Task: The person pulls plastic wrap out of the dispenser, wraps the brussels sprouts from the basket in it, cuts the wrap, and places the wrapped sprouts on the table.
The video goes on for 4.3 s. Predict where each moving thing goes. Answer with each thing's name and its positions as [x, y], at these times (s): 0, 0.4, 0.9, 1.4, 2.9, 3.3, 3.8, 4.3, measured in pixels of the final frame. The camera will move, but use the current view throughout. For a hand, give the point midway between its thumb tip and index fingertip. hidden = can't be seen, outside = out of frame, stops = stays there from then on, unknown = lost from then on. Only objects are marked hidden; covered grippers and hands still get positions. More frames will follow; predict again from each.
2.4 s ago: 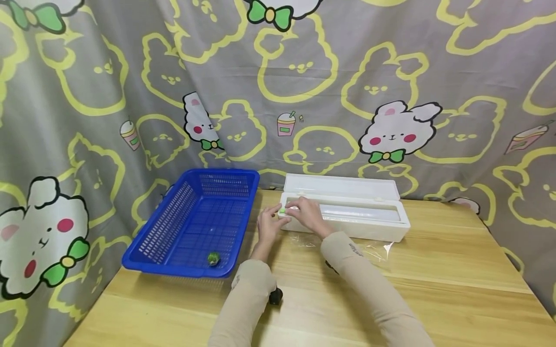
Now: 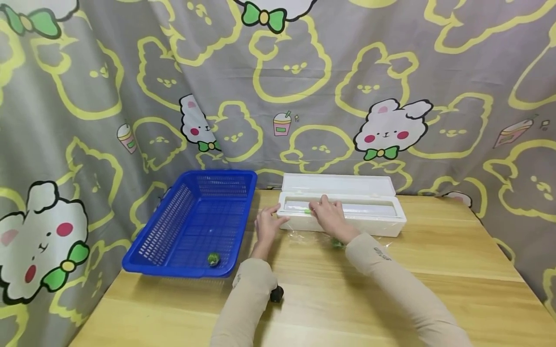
green slide cutter: [308, 212] [338, 213] [370, 214] [395, 215] [402, 216] [402, 216] hidden hidden
clear plastic wrap sheet: [317, 240] [317, 240] [317, 240] [317, 240] [317, 240] [317, 240] [358, 251] [361, 252]
left hand: [284, 211] [286, 210] [286, 211] [286, 211] [286, 211] [289, 209] [298, 214] [298, 218]
right hand: [312, 213] [344, 214] [376, 215] [400, 215] [409, 217] [410, 214] [396, 222] [398, 225]

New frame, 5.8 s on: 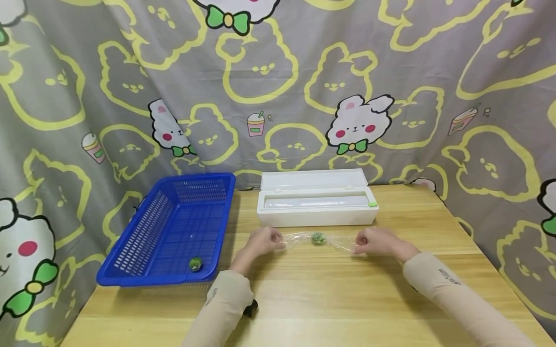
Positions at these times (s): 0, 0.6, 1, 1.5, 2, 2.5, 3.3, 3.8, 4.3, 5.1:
brussels sprout: [318, 238] [319, 241] [319, 242] [319, 242] [322, 256] [320, 269] [323, 270] stops
clear plastic wrap sheet: [320, 241] [319, 242] [319, 243] [319, 243] [331, 265] [322, 282] [325, 282] [324, 280] [318, 257] [319, 257]
left hand: [284, 244] [278, 243] [293, 239] [312, 243] [319, 253] [323, 265] [322, 263] [322, 265] stops
right hand: [360, 252] [360, 249] [345, 243] [327, 246] [333, 266] [326, 288] [329, 290] [327, 296] [325, 273] [323, 267]

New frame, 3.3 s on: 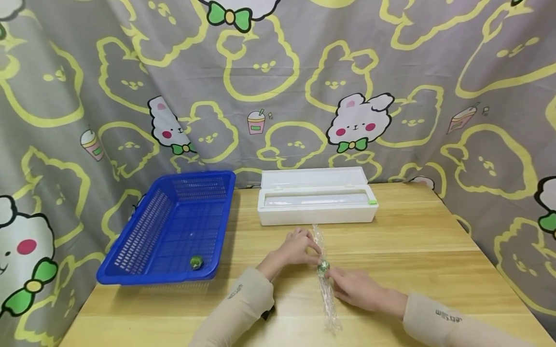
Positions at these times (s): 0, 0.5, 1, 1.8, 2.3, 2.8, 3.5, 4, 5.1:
clear plastic wrap sheet: [326, 280] [325, 278] [319, 255] [320, 255] [324, 257] [325, 257] [325, 259] [324, 264] [324, 279]
left hand: [323, 261] [323, 263] [321, 263] [324, 265] [323, 257] [324, 268] [325, 266] [324, 261] [323, 272]
right hand: [330, 288] [328, 293] [326, 270] [324, 265] [324, 266] [336, 262] [330, 262] [328, 261] [324, 267]

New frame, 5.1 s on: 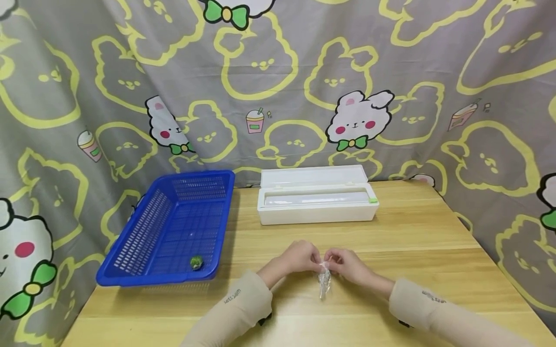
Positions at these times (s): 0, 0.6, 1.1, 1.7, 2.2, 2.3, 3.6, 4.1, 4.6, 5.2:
brussels sprout: [324, 276] [323, 269] [325, 270] [327, 278] [326, 256] [324, 258] [320, 266] [319, 266] [318, 267] [323, 268]
clear plastic wrap sheet: [324, 279] [323, 274] [325, 274] [327, 280] [326, 256] [323, 258] [320, 266] [319, 266] [318, 267] [323, 268]
left hand: [323, 272] [320, 282] [322, 276] [323, 272] [325, 247] [325, 253] [319, 275] [319, 276] [319, 274] [296, 259]

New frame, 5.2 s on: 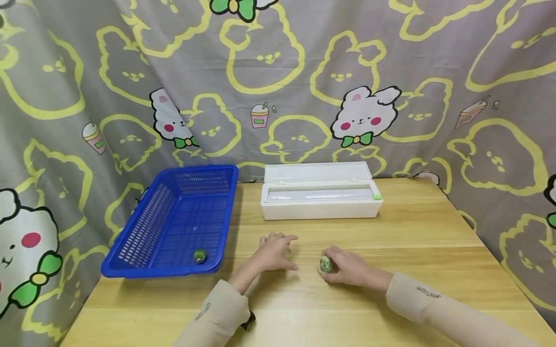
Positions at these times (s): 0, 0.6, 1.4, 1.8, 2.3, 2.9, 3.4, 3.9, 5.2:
brussels sprout: [327, 264] [397, 246] [415, 243] stops
clear plastic wrap sheet: [327, 264] [397, 246] [415, 243] stops
clear plastic wrap sheet: hidden hidden hidden hidden [320, 198] [320, 190] [319, 195] [319, 190] [320, 185]
left hand: [299, 255] [288, 237] [270, 199] [276, 198] [277, 200] [278, 190] [273, 193] [269, 189] [266, 177]
right hand: [324, 269] [393, 251] [399, 203] [375, 191] [366, 197] [368, 186] [365, 191] [370, 184] [379, 170]

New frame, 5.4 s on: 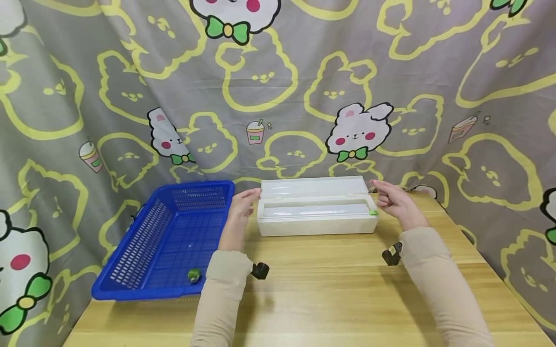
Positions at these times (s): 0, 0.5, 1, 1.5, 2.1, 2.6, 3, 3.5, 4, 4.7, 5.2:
clear plastic wrap sheet: [315, 198] [317, 195] [318, 192] [317, 190] [319, 186] [321, 185] [322, 186] [326, 197] [329, 225] [328, 267] [325, 272]
left hand: [262, 190] [260, 185] [258, 181] [255, 176] [250, 171] [247, 168] [245, 171] [245, 188] [247, 238] [261, 312] [267, 328]
right hand: [375, 182] [380, 178] [384, 170] [388, 164] [396, 157] [405, 153] [415, 155] [428, 180] [431, 232] [417, 316] [396, 336]

